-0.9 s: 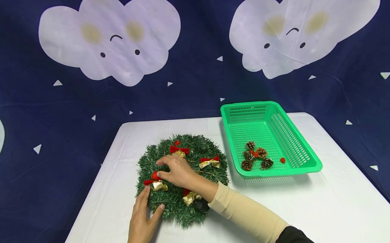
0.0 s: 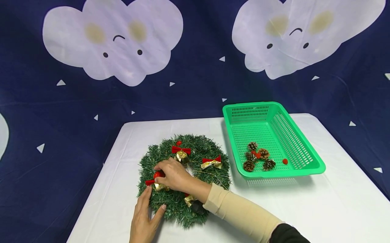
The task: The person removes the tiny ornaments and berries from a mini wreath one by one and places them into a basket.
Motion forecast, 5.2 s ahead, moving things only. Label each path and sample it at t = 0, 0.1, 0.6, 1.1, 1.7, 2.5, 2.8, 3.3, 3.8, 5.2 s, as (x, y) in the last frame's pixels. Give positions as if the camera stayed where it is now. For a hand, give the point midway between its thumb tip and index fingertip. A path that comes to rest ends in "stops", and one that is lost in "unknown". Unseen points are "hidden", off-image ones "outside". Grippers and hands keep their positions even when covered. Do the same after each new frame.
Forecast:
small red berry ornament: (158, 175) (158, 176) (158, 176) (158, 173) (164, 165) (180, 154) (190, 147) (205, 145) (220, 141) (241, 140)
right hand: (155, 175) (155, 175) (155, 176) (155, 173) (162, 165) (178, 154) (188, 148) (204, 145) (219, 141) (241, 140)

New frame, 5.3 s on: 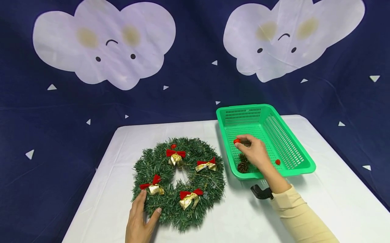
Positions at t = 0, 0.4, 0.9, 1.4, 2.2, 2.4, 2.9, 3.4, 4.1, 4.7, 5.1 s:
small red berry ornament: (237, 141) (243, 142) (246, 145) (251, 146) (249, 161) stops
right hand: (236, 141) (242, 141) (247, 144) (251, 146) (252, 144) (249, 142) (234, 141) (219, 142) (198, 140) (187, 139) (180, 138)

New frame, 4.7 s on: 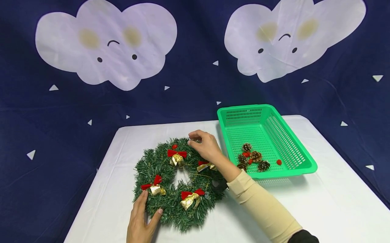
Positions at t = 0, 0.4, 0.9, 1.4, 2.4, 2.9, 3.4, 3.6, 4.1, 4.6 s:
right hand: (188, 139) (181, 139) (177, 140) (174, 140) (172, 145) (174, 147) (175, 147) (175, 147) (173, 144) (173, 140)

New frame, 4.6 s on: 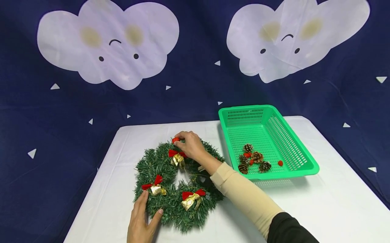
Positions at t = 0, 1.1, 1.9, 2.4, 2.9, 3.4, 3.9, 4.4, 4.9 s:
small red berry ornament: (175, 140) (189, 141) (208, 141) (223, 143) (231, 145) (239, 145) (248, 145) (250, 147) (251, 151)
right hand: (174, 140) (188, 141) (208, 142) (222, 143) (231, 144) (238, 144) (247, 144) (250, 147) (250, 151)

